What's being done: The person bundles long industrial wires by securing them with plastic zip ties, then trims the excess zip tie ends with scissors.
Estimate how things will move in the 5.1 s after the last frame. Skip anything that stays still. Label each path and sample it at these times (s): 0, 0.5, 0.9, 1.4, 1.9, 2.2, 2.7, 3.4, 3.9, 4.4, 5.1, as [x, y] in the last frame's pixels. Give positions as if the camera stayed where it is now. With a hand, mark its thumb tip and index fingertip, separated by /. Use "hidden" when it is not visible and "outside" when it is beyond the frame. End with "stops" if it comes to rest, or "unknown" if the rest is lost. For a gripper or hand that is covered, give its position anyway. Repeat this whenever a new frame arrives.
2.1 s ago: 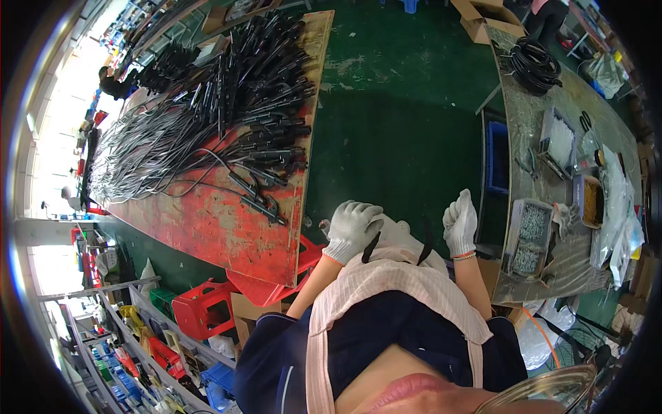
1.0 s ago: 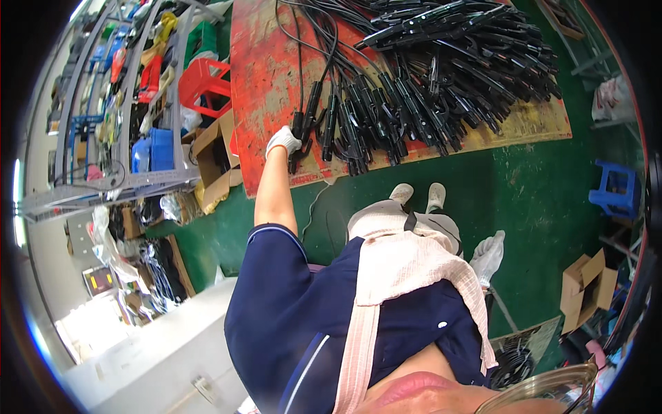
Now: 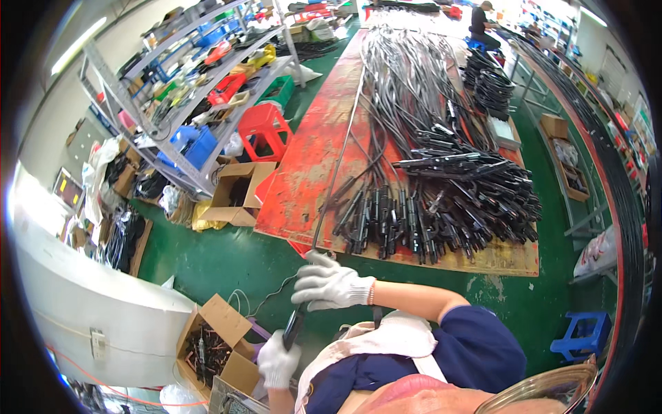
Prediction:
black cable with clamp handle: [293, 326] [273, 272] [218, 316] outside [251, 371] [274, 375] [277, 376] outside [259, 404] outside [285, 349]
left hand: [293, 347]/[286, 341] [265, 331]/[263, 324] [209, 326]/[221, 323] outside [233, 386]/[237, 375] outside/[253, 400] outside/[250, 399] outside outside/[232, 409] outside [231, 394]/[249, 386]
right hand: [315, 309]/[303, 298] [250, 334]/[243, 328] [191, 301]/[186, 292] [280, 208]/[272, 210] [182, 355]/[171, 361] [194, 376]/[185, 378] [211, 379]/[201, 381] [251, 240]/[244, 245] [244, 363]/[228, 371] [249, 362]/[233, 370] [213, 369]/[202, 383]

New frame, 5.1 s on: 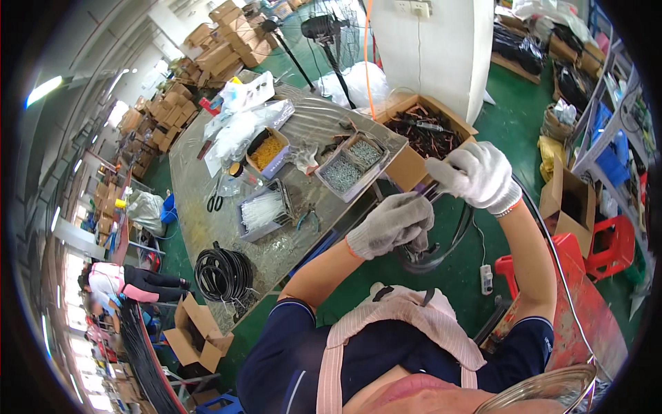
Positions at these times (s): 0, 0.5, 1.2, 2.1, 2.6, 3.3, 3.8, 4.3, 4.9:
black cable with clamp handle: [434, 236] [336, 187] [405, 207] [424, 237] [372, 269] [289, 318] [239, 343] [237, 329] [258, 341]
left hand: [421, 196]/[425, 219] [272, 177]/[302, 200] [368, 203]/[368, 233] [400, 201]/[410, 220] [351, 309]/[356, 297] [272, 311]/[286, 308] [248, 339]/[260, 335] [243, 339]/[253, 332] [260, 352]/[261, 350]
right hand: [448, 176]/[435, 159] [520, 237]/[517, 224] [450, 151]/[426, 139] [451, 207]/[446, 184] [554, 192]/[546, 174] [447, 253]/[441, 242] [225, 333]/[211, 329] [239, 276]/[223, 285] [286, 275]/[280, 277]

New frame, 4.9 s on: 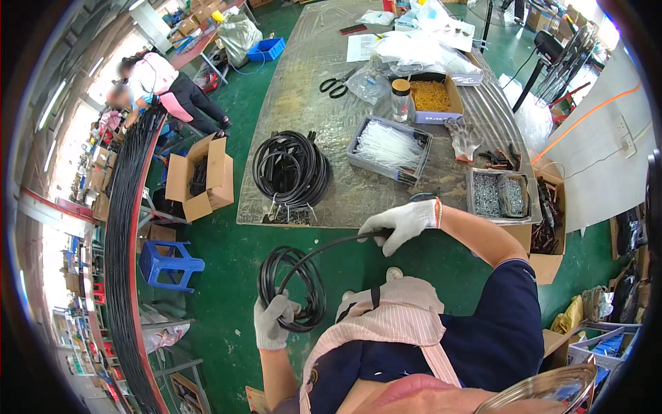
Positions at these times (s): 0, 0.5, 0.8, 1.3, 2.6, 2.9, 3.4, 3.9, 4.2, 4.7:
black cable with clamp handle: [293, 287] [299, 296] [297, 282] [305, 281] [307, 292] [326, 274] [312, 251] [308, 266] [299, 267] [282, 278]
white plastic zip tie: hidden hidden hidden hidden hidden hidden hidden [399, 149] [370, 159] [300, 186]
left hand: [284, 299]/[285, 293] [289, 310]/[290, 313] [307, 291]/[307, 292] [305, 284]/[307, 276] [314, 291]/[310, 279] [335, 286]/[329, 275] [315, 266]/[307, 271] [303, 278]/[300, 284] [302, 277]/[297, 281] [282, 277]/[281, 283]
right hand: [382, 250]/[366, 239] [363, 176]/[353, 165] [377, 254]/[369, 250] [315, 276]/[301, 262] [318, 283]/[319, 278] [338, 265]/[333, 256] [394, 158]/[396, 152] [399, 151]/[400, 148] [396, 137]/[398, 134] [320, 179]/[316, 175]

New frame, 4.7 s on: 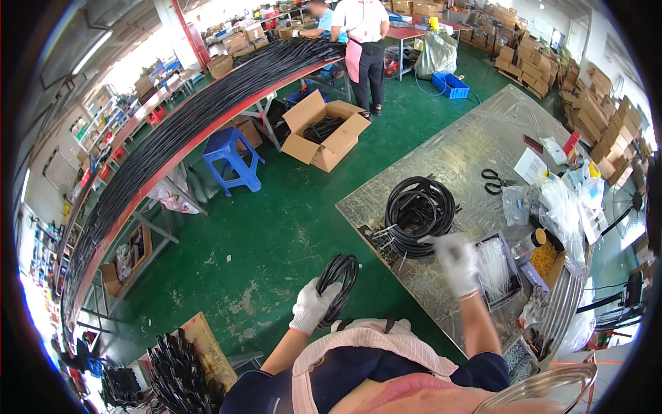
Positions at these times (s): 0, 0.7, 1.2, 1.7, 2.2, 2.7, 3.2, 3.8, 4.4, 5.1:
black cable with clamp handle: [337, 285] [343, 278] [357, 280] [363, 275] [366, 273] [366, 284] [366, 276] [355, 292] [334, 305] [399, 227]
white plastic zip tie: [426, 240] hidden hidden [343, 265] [352, 267] [366, 272] [366, 270] hidden hidden [379, 292]
left hand: [341, 285]/[331, 286] [344, 287]/[335, 286] [355, 288]/[329, 262] [359, 292]/[347, 269] [361, 294]/[353, 266] [367, 301]/[358, 269] [368, 297]/[362, 263] [362, 299]/[356, 275] [340, 285]/[334, 272] [386, 258]/[375, 253]
right hand: [443, 250]/[445, 245] [350, 298]/[347, 293] [356, 293]/[350, 290] [364, 287]/[361, 288] [380, 291]/[375, 285] [378, 282]/[381, 271] [379, 277]/[383, 262] [367, 281]/[365, 276] [345, 270]/[342, 268] [436, 242]/[452, 232]

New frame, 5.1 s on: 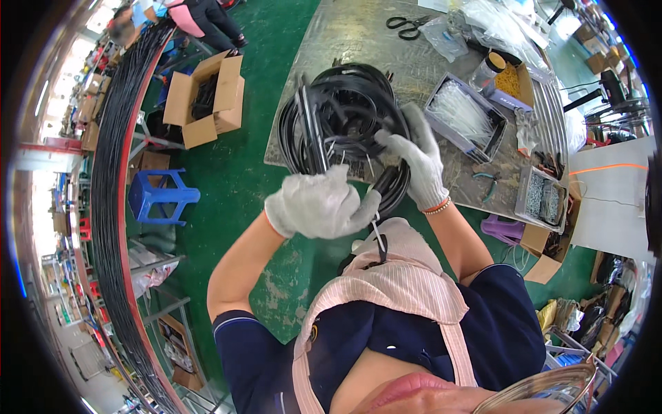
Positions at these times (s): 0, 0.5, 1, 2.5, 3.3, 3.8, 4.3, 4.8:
black cable with clamp handle: [346, 150] [351, 105] [370, 107] stops
black cable with clamp handle: hidden hidden hidden [438, 390] [463, 369] [481, 319] [541, 375] [545, 274]
white plastic zip tie: [376, 230] [341, 159] [336, 161] hidden hidden hidden hidden hidden
left hand: [358, 195]/[343, 201] [331, 120]/[305, 97] [336, 101]/[318, 86] [458, 279]/[475, 274] [472, 322]/[494, 325] [465, 315]/[469, 314] [549, 366]/[527, 374] [516, 207]/[526, 203]
right hand: [399, 139]/[407, 113] [378, 129]/[398, 102] [379, 116]/[400, 98] [430, 401]/[431, 399] [475, 340]/[476, 337] [484, 346]/[484, 348] [537, 380]/[547, 378] [453, 398]/[462, 394]

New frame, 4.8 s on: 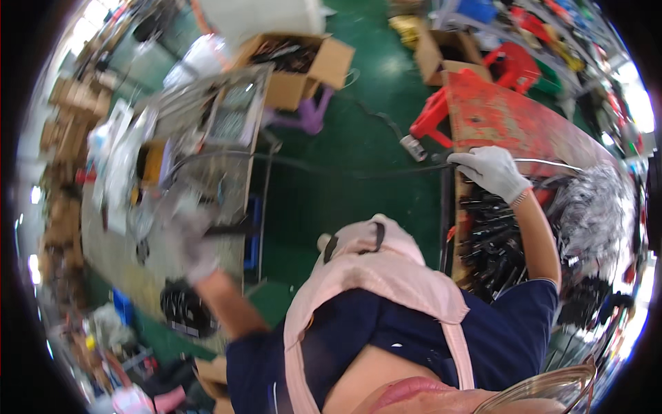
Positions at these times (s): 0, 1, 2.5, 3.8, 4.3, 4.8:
black cable with clamp handle: [222, 171] [326, 173] [274, 254] [294, 187] [349, 171] [375, 188]
left hand: [188, 225]/[186, 211] [293, 147]/[316, 165] [155, 310]/[192, 327] [223, 196]/[251, 225] [317, 117]/[333, 129] [354, 129]/[364, 152]
right hand: [463, 169]/[456, 158] [338, 126]/[323, 110] [518, 114]/[518, 90] [476, 164]/[468, 155] [346, 148]/[346, 129] [375, 152]/[377, 135]

